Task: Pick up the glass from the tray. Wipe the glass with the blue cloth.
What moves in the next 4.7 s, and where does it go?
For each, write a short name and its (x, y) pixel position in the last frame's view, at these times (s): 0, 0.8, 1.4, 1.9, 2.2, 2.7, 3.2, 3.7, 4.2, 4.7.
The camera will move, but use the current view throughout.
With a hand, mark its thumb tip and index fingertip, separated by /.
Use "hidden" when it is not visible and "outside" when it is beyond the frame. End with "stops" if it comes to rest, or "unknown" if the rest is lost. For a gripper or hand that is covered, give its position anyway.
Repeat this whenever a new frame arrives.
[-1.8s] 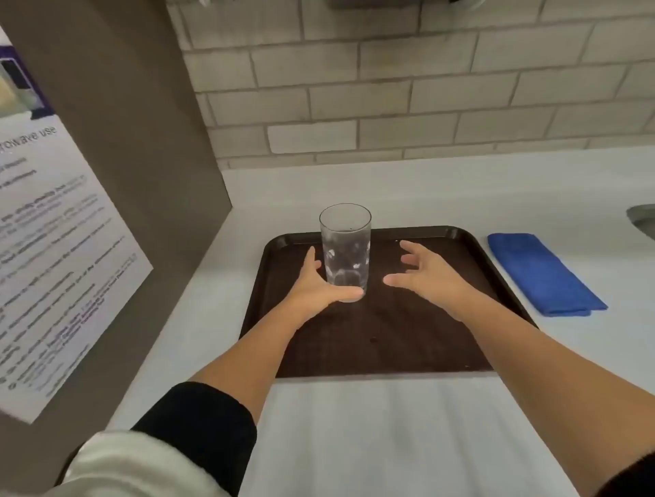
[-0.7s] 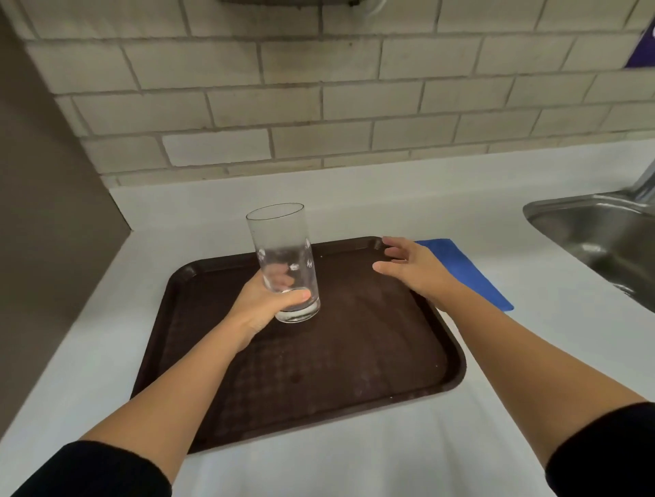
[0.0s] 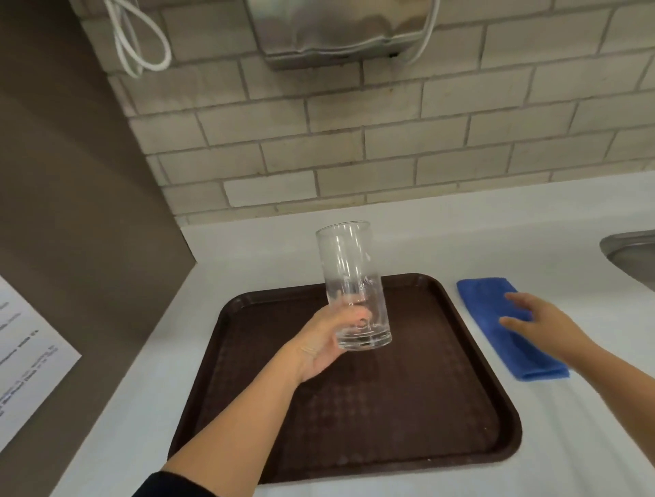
clear drinking glass: (354, 286) (360, 271) (334, 269) (335, 273) (332, 272) (344, 264) (332, 259) (345, 247) (351, 241) (339, 233)
blue cloth: (505, 326) (505, 326) (516, 327) (447, 294) (430, 289) (359, 271) (357, 221) (379, 280) (379, 267) (372, 208)
left hand: (374, 323)/(379, 305) (368, 299)/(384, 282) (343, 292)/(358, 280) (344, 289)/(358, 284) (335, 282)/(358, 284) (343, 290)/(363, 286) (341, 276)/(361, 287) (352, 254)/(361, 263) (374, 264)/(376, 260) (355, 266)/(365, 255)
right hand: (499, 321)/(505, 297) (481, 329)/(486, 301) (507, 305)/(495, 310) (448, 258)/(435, 261) (430, 239)/(420, 240) (334, 298)/(330, 258) (345, 221)/(352, 184) (376, 247)/(370, 232) (375, 250)/(383, 217) (361, 202)/(368, 161)

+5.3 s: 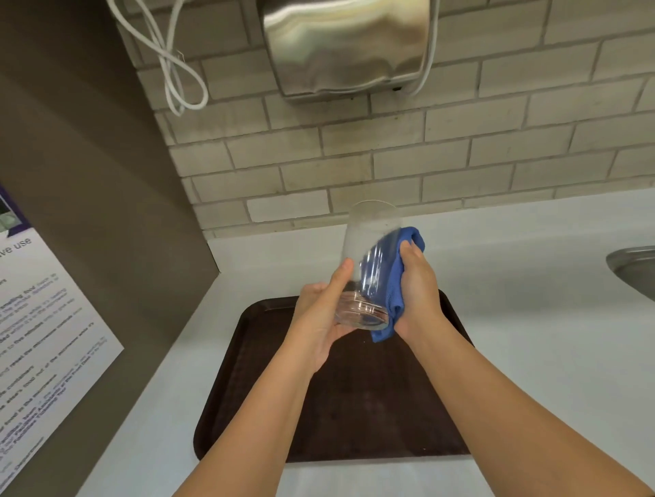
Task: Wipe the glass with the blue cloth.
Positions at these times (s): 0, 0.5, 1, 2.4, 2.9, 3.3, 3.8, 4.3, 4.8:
clear drinking glass: (368, 265) (345, 254) (317, 244) (317, 244) (301, 243) (297, 236) (313, 245) (339, 249) (314, 251)
blue cloth: (396, 280) (376, 257) (337, 252) (350, 248) (320, 262) (315, 224) (351, 252) (363, 271) (339, 262)
left hand: (357, 260)/(368, 280) (376, 276)/(355, 273) (318, 258)/(342, 258) (336, 246)/(309, 246) (297, 242)/(337, 259) (309, 240)/(335, 245) (315, 253)/(348, 264) (319, 241)/(330, 256) (325, 254)/(341, 260)
right hand: (397, 243)/(381, 249) (379, 229)/(378, 217) (328, 252)/(334, 212) (350, 215)/(345, 206) (313, 266)/(325, 226) (305, 224)/(309, 187) (344, 214)/(339, 211) (365, 238)/(360, 234) (337, 247)/(345, 214)

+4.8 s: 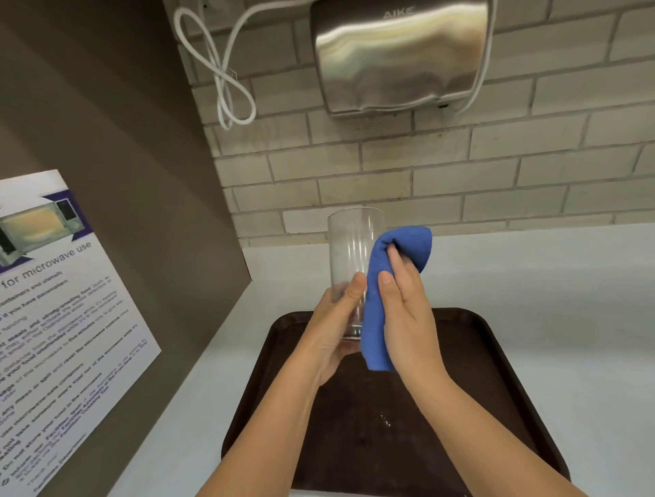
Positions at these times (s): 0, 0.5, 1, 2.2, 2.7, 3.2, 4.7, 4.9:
clear drinking glass: (356, 272) (357, 270) (353, 273) (361, 259) (359, 276) (327, 282) (343, 270) (339, 276)
blue cloth: (382, 285) (385, 250) (378, 275) (392, 278) (384, 296) (342, 289) (379, 351) (404, 331)
left hand: (370, 277)/(382, 282) (366, 296)/(387, 294) (375, 287)/(377, 291) (377, 281)/(368, 273) (354, 276)/(335, 254) (330, 279)/(346, 273) (373, 290)/(332, 255) (370, 294)/(327, 261)
right hand: (381, 270)/(390, 235) (380, 211)/(381, 189) (369, 275)/(383, 236) (396, 242)/(365, 240) (392, 263)/(379, 262) (325, 297)/(336, 246) (379, 304)/(359, 307) (402, 298)/(397, 295)

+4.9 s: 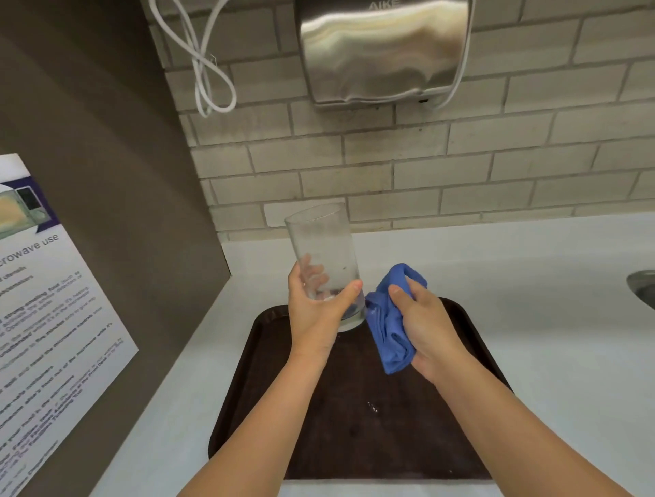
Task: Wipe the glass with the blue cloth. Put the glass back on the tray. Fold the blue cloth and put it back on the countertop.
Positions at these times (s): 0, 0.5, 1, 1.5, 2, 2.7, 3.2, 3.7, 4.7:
clear drinking glass: (327, 266) (331, 298) (335, 321) stops
blue cloth: (391, 319) (413, 311) (424, 310) (439, 313) (436, 307) (491, 335) (497, 303) (497, 294) (546, 316)
left hand: (358, 284)/(314, 252) (360, 319)/(317, 284) (363, 342)/(322, 311) (393, 365)/(341, 341) (435, 276)/(443, 280) (472, 301)/(471, 318) (482, 288)/(487, 286) (509, 293)/(482, 264) (551, 289)/(519, 280)
right hand: (389, 287)/(384, 285) (411, 281)/(400, 282) (420, 280)/(409, 280) (438, 278)/(421, 281) (409, 297)/(405, 265) (501, 318)/(495, 309) (520, 300)/(512, 293) (522, 299)/(511, 301) (565, 282)/(567, 271)

